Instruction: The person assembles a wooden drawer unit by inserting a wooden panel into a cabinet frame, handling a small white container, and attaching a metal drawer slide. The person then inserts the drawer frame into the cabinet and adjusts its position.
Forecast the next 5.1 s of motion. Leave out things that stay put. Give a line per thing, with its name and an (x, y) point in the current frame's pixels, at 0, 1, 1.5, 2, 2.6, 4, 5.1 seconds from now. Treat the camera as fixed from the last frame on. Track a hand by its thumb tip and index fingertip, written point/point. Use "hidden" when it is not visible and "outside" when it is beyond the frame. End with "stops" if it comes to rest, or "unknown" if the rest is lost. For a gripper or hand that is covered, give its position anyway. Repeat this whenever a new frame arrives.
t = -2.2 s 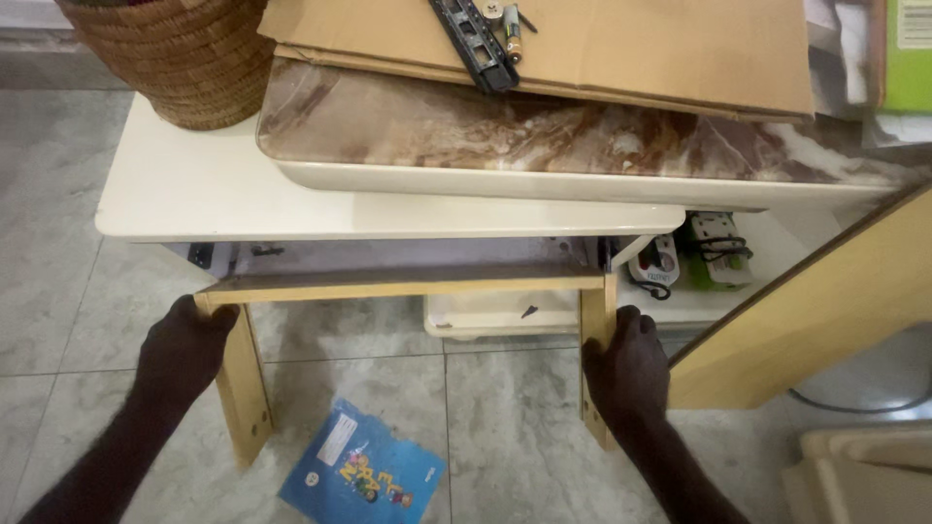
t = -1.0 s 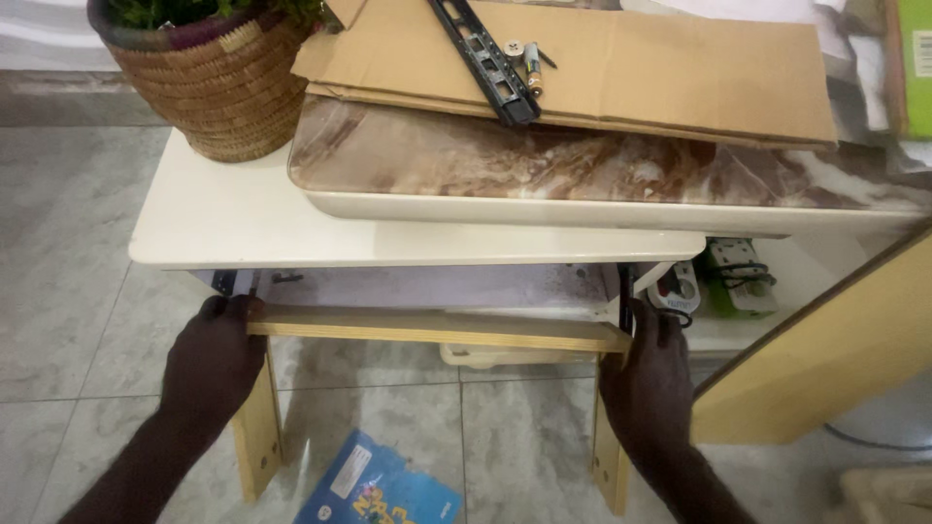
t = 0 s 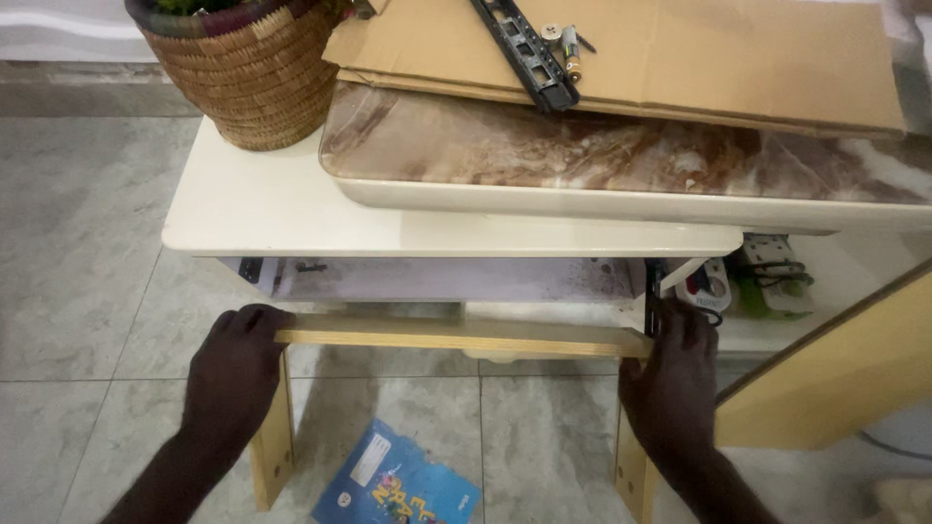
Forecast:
U-shaped wooden drawer frame: (460, 336) (469, 351) (465, 349) (469, 365) (523, 360) (767, 359) (863, 371)
left hand: (276, 347)/(279, 327) (277, 365)/(278, 329) (261, 368)/(254, 315) (285, 378)/(285, 350) (314, 364)/(313, 326) (574, 367)/(584, 316) (583, 385)/(629, 305)
right hand: (633, 365)/(662, 307) (655, 375)/(696, 339) (655, 386)/(697, 345) (644, 410)/(666, 406) (735, 409)/(763, 409) outside outside

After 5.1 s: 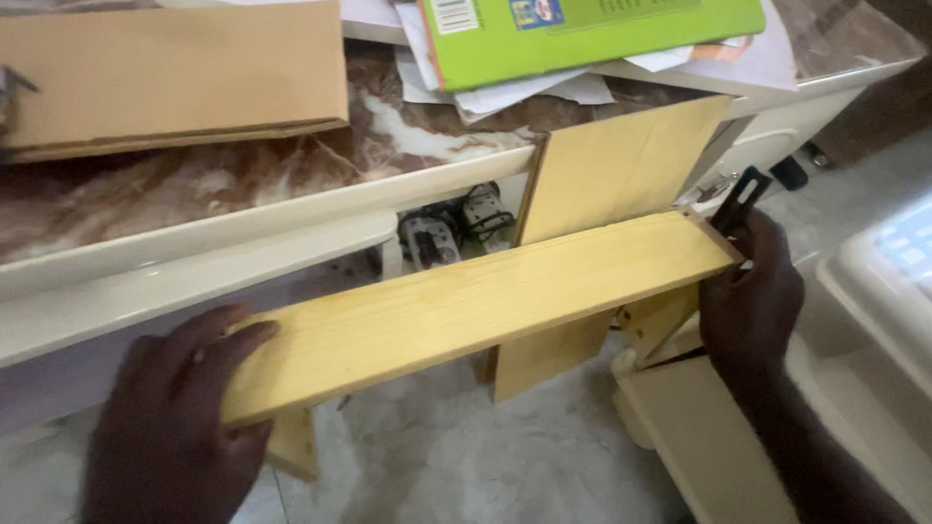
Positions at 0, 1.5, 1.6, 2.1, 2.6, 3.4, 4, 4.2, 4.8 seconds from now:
U-shaped wooden drawer frame: (488, 309) (609, 304) (603, 307) (604, 315) (648, 310) (642, 201) (514, 264) stops
left hand: (259, 416)/(262, 325) (659, 146)/(729, 98) (642, 165)/(711, 116) (657, 208)/(703, 171) (659, 245)/(718, 148) (515, 296)/(521, 186) (180, 341)/(109, 220) (11, 293)/outside outside
right hand: (707, 249)/(738, 215) (573, 405)/(581, 395) (573, 408)/(580, 399) (562, 416)/(566, 413) (598, 399)/(628, 367) (583, 347)/(604, 330) (464, 368)/(472, 348) (438, 329)/(409, 352) (271, 149)/(280, 192)

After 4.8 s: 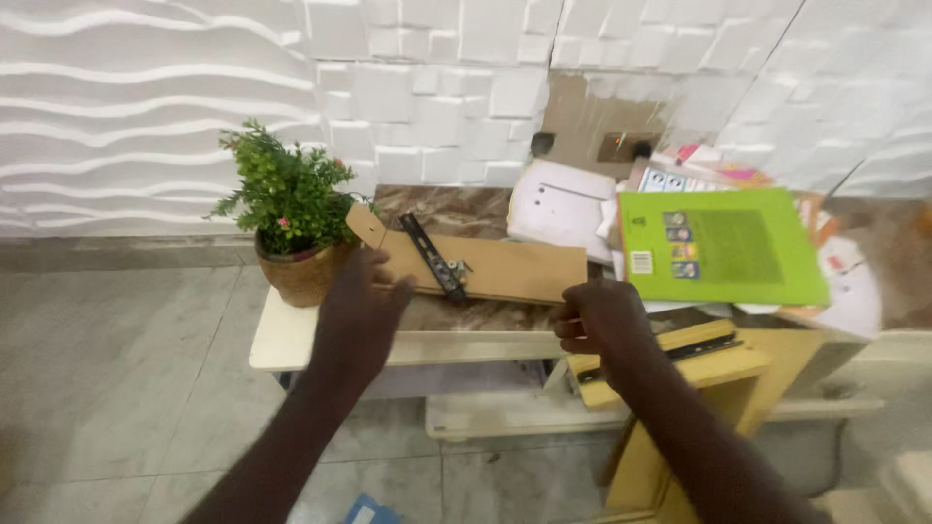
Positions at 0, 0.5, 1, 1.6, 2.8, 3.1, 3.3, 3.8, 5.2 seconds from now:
flat cardboard with black drawer slide and small hardware: (481, 268) (481, 268) (467, 262) (464, 272) (484, 264) (565, 278) (672, 306) outside outside
left hand: (410, 283)/(386, 262) (370, 272)/(341, 260) (368, 269)/(345, 258) (360, 270)/(339, 261) (381, 257)/(375, 270) (451, 267)/(461, 266) (544, 265)/(542, 291) (881, 391)/(834, 398) outside
right hand: (560, 298)/(556, 317) (592, 287)/(584, 291) (566, 290)/(556, 282) (576, 299)/(566, 292) (620, 285)/(603, 284) (727, 312)/(708, 306) (857, 375)/(829, 360) outside outside

